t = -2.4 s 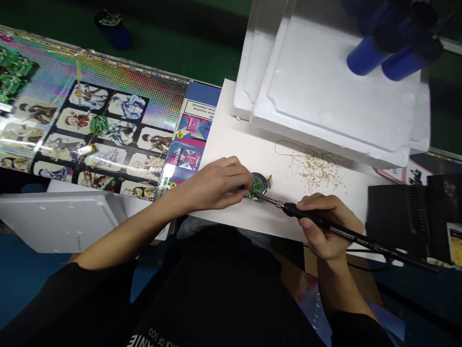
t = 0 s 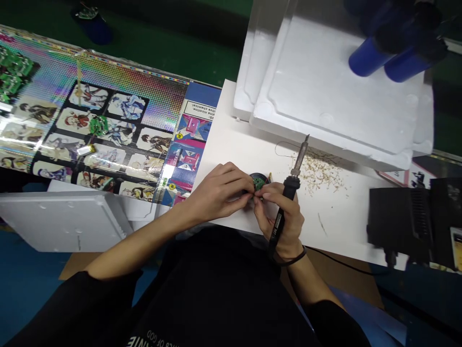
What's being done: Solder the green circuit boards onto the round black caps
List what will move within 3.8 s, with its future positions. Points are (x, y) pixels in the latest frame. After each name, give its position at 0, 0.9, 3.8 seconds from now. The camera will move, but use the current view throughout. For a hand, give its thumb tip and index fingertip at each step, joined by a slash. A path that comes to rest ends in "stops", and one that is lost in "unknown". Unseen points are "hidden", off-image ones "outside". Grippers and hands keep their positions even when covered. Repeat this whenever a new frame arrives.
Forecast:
black soldering iron: (288, 196) (304, 210) hidden
right hand: (255, 201)/(263, 196) (284, 219)/(282, 208) unknown

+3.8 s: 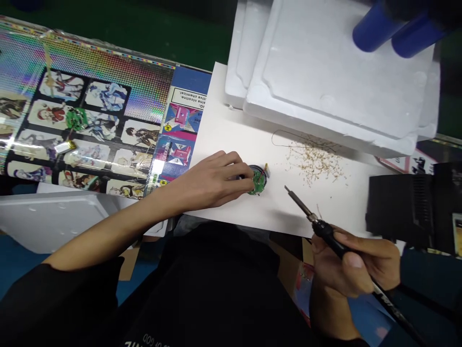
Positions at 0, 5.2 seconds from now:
round black and blue cap: (257, 177) (112, 31)
green circuit board: (258, 181) (109, 22)
left hand: (245, 188)/(248, 188) outside

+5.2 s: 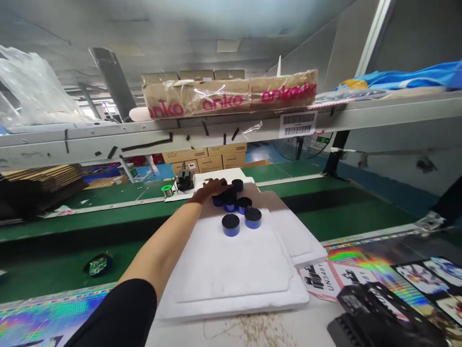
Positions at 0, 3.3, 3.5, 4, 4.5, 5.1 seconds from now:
left hand: (227, 190)/(224, 184) outside outside outside outside outside

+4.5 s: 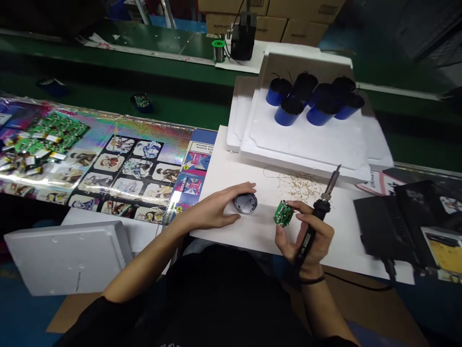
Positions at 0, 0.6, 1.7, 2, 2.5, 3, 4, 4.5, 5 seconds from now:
black soldering iron: (316, 218) (302, 217) (274, 209) (273, 201) (273, 201) (273, 208) (306, 223) (293, 220) (294, 218)
green circuit board: (283, 214) (275, 209) (250, 204) stops
left hand: (239, 215)/(257, 191) (260, 218)/(255, 194) (247, 201)/(246, 203) (248, 204)/(247, 206) (248, 204)/(248, 204) (247, 207)/(247, 208) stops
right hand: (276, 225)/(299, 217) (271, 222)/(285, 211) (255, 213)/(255, 206) (253, 206)/(255, 199) (253, 206)/(255, 201) (252, 213)/(255, 206) (304, 221)/(304, 215) (290, 220)/(289, 213) (289, 217)/(288, 211)

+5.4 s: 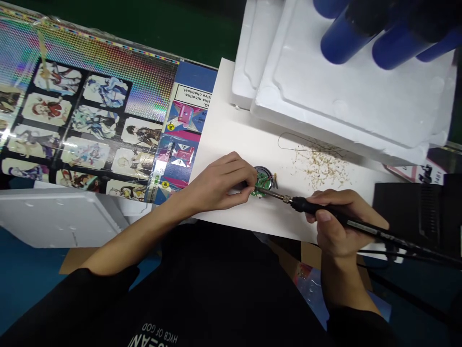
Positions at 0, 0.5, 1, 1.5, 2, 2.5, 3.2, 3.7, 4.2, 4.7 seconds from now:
black soldering iron: (319, 211) (332, 214) (321, 213) (320, 212) (342, 219) (303, 200) (299, 191) (331, 248) (314, 242) (317, 237)
left hand: (251, 186)/(252, 190) (251, 185)/(252, 190) (252, 186)/(253, 190) (252, 186)/(254, 190) (252, 186)/(254, 191) (254, 187)/(254, 191) (257, 189)/(261, 187) stops
right hand: (313, 207)/(310, 199) (329, 210)/(328, 203) (313, 209)/(309, 201) (313, 207)/(308, 201) (340, 216)/(339, 207) (263, 206)/(277, 197) (267, 200)/(274, 191) (318, 237)/(329, 230) (303, 231)/(308, 227) (308, 228)/(311, 222)

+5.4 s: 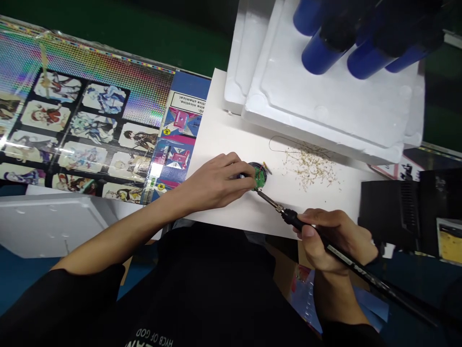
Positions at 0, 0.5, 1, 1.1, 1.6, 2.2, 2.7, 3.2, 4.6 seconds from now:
black soldering iron: (306, 229) (321, 222) (334, 217) (332, 215) (337, 202) (348, 203) (346, 206) (346, 205) (333, 206)
round black and blue cap: (257, 174) (258, 173) (264, 174) (266, 175) (178, 89) outside outside stops
green circuit board: (258, 177) (259, 177) (266, 176) (269, 177) (172, 78) outside outside stops
thin solder wire: (283, 145) (283, 145) (283, 145) (283, 145) (283, 145) (283, 145) (270, 149) (257, 154) (254, 153)
left hand: (249, 186)/(251, 187) (249, 185)/(251, 188) (250, 193)/(250, 186) (251, 196)/(251, 187) (170, 114)/(152, 103) (167, 9)/(133, 1) (267, 166)/(278, 156) (231, 157)/(235, 155) (226, 146)/(230, 148)

